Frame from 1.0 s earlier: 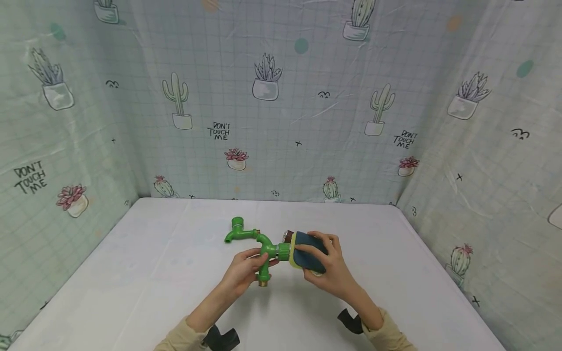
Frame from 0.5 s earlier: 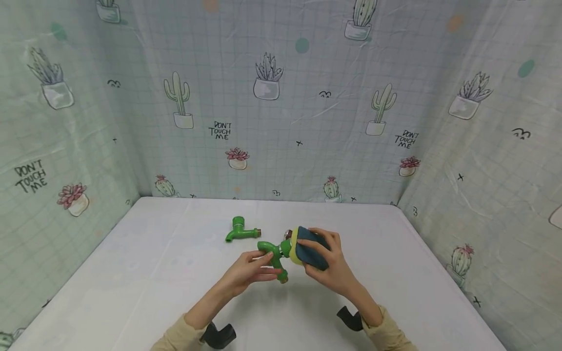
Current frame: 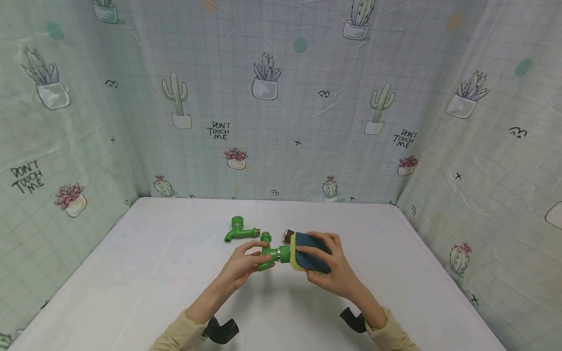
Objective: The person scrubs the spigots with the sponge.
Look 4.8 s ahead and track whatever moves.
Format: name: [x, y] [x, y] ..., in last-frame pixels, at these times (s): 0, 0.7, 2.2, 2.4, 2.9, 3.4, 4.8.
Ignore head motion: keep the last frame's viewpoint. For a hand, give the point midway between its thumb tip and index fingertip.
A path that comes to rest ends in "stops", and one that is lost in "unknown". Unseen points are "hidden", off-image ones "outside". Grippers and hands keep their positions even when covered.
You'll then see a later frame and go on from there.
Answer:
green spigot: [270, 255] [269, 258] [269, 263] [273, 267] [280, 273] [280, 272] [276, 269]
blue and yellow sponge: [309, 253] [312, 244] [298, 249] [298, 250] [299, 252] [293, 245] [292, 246]
left hand: [270, 251] [269, 253] [267, 252] [275, 257] [280, 270] [280, 266] [273, 262]
right hand: [299, 260] [301, 251] [291, 258] [286, 258] [288, 261] [284, 251] [281, 250]

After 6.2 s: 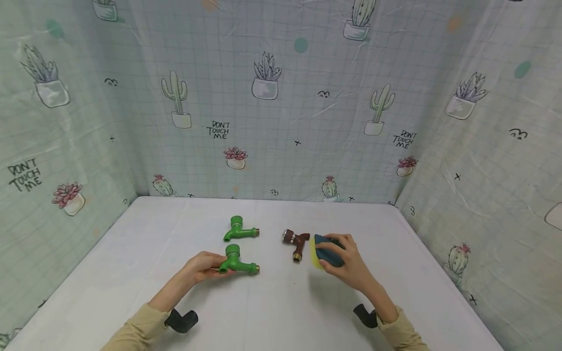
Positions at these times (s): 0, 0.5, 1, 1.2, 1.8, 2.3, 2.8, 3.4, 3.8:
green spigot: [238, 231] [238, 231] [238, 231] [238, 231] [238, 231] [238, 231] [241, 231] [252, 226] [263, 244]
blue and yellow sponge: [327, 252] [325, 254] [323, 257] [323, 257] [319, 258] [317, 257] [318, 256] [315, 255] [310, 251]
left hand: [226, 261] [220, 261] [215, 261] [215, 259] [217, 226] [234, 222] [239, 231] [251, 226] [263, 244]
right hand: [317, 256] [314, 260] [312, 262] [312, 262] [308, 263] [305, 261] [307, 261] [304, 259] [299, 256]

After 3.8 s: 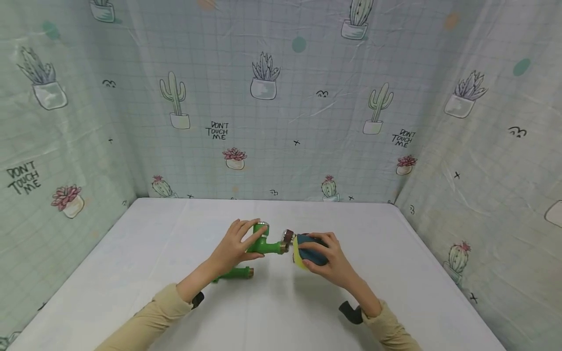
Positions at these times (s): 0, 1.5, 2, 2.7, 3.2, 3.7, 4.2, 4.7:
green spigot: [263, 245] [270, 249] [277, 260] [274, 264] [268, 260] stops
blue and yellow sponge: [310, 251] [288, 264] [302, 243] [298, 253] [289, 264] [293, 246] [294, 251] [293, 261]
right hand: [299, 256] [274, 272] [286, 248] [283, 264] [278, 275] [280, 251] [281, 258] [281, 272]

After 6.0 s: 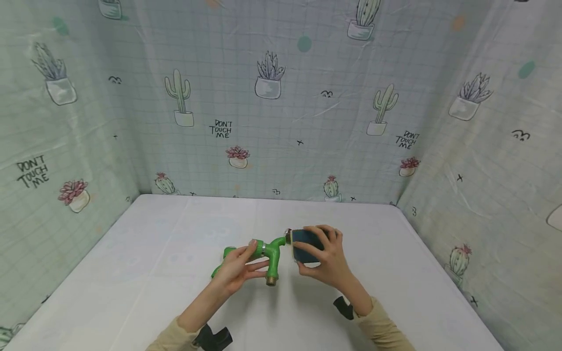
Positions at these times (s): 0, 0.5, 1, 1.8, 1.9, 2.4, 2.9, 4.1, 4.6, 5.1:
green spigot: [271, 252] [274, 251] [275, 252] [273, 247] [274, 246] [283, 248] [277, 256] [276, 256] [276, 268] [277, 270]
blue and yellow sponge: [306, 246] [289, 274] [287, 280] [304, 270] [310, 262] [312, 254] [306, 273] [296, 267] [302, 261] [297, 259]
left hand: [258, 245] [261, 242] [264, 244] [258, 240] [258, 239] [268, 250] [263, 241] [271, 245] [271, 251] [273, 253]
right hand: [291, 255] [281, 285] [277, 294] [293, 278] [299, 268] [301, 259] [296, 282] [286, 276] [289, 270] [286, 264]

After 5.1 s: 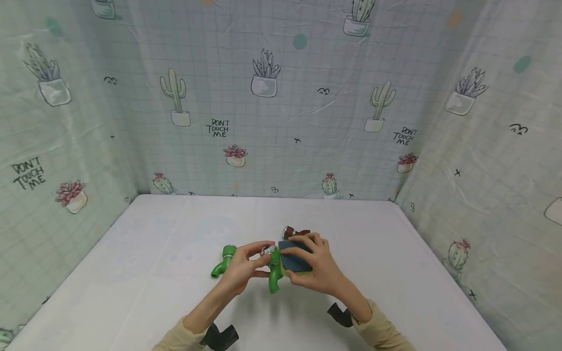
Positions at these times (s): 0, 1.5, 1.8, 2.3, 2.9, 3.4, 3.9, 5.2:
green spigot: [275, 268] [268, 261] [267, 261] [266, 259] [265, 264] [266, 269] [265, 271] [271, 251]
blue and yellow sponge: [295, 256] [305, 253] [290, 272] [308, 251] [306, 265] [309, 261] [312, 261] [290, 270]
left hand: [271, 251] [257, 245] [260, 244] [255, 243] [256, 246] [259, 249] [257, 250] [260, 246]
right hand: [284, 262] [291, 264] [280, 281] [292, 266] [294, 276] [298, 269] [302, 274] [275, 279]

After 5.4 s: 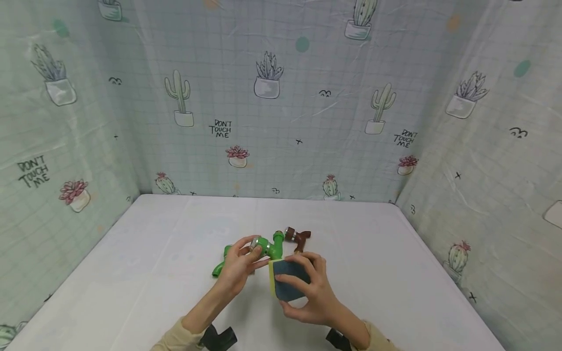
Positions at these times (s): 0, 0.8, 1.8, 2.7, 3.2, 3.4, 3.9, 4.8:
green spigot: [273, 251] [271, 252] [271, 249] [276, 260] [274, 262] [276, 265] [270, 267] [266, 254]
blue and yellow sponge: [290, 279] [296, 267] [293, 284] [315, 266] [313, 267] [312, 268] [312, 263] [305, 241]
left hand: [259, 243] [256, 243] [256, 233] [267, 245] [268, 255] [271, 261] [268, 255] [267, 241]
right hand: [276, 287] [282, 289] [279, 300] [304, 275] [301, 278] [301, 279] [301, 272] [293, 245]

